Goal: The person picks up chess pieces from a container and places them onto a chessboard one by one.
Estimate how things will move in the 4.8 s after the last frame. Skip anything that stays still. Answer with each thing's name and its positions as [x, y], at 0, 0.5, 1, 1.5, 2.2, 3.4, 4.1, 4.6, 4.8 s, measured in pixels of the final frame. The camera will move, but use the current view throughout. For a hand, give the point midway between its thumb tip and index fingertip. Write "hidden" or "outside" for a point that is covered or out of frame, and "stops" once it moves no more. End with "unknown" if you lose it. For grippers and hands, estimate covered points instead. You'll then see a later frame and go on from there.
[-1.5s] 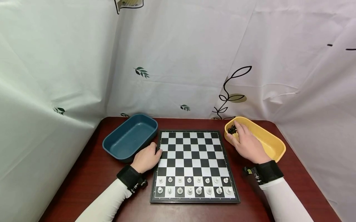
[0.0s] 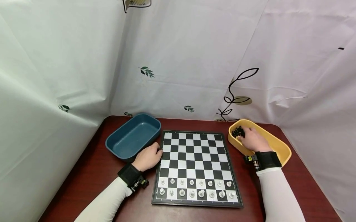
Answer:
right hand: [243, 132] [244, 137] [248, 139] [248, 141] [246, 142] [247, 143] [248, 136] [249, 132] [250, 130]

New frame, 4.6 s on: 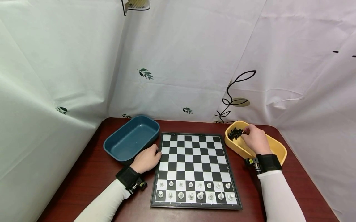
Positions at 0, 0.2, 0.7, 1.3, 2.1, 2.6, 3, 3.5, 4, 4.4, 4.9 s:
black chess pawn: [243, 131] [243, 131] [238, 128] [222, 127] [189, 132] [171, 139] [166, 143] stops
right hand: [247, 133] [248, 132] [242, 128] [223, 129] [189, 133] [171, 140] [166, 143] [165, 145] [165, 144] [166, 141] [181, 133]

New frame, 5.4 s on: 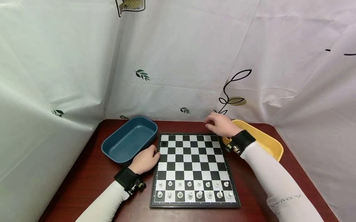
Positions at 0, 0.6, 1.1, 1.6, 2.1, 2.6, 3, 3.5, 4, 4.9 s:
right hand: [207, 125] [235, 123] [236, 130] [230, 134] [228, 136] [227, 136] [228, 137] [227, 135] [230, 131] [233, 131]

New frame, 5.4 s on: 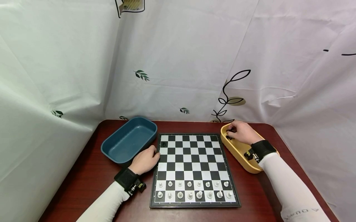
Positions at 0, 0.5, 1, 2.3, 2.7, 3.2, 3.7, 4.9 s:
tall black chess piece: [231, 130] [231, 129] [229, 127] [202, 129] [197, 133] [194, 136] stops
right hand: [231, 132] [231, 132] [227, 131] [199, 132] [196, 134] [193, 137] [192, 137] [203, 128]

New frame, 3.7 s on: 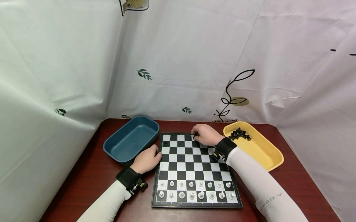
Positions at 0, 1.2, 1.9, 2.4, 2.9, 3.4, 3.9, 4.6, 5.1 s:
right hand: [194, 136] [205, 128] [234, 126] [238, 134] [237, 139] [235, 137] [236, 139] [239, 135] [237, 131]

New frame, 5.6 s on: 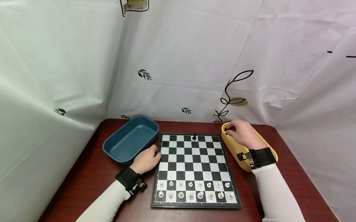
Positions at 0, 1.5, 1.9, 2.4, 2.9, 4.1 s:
black chess rook: [226, 129] [174, 133] [167, 135] stops
right hand: [229, 131] [174, 134] [168, 136] [166, 138] [164, 137] [168, 133]

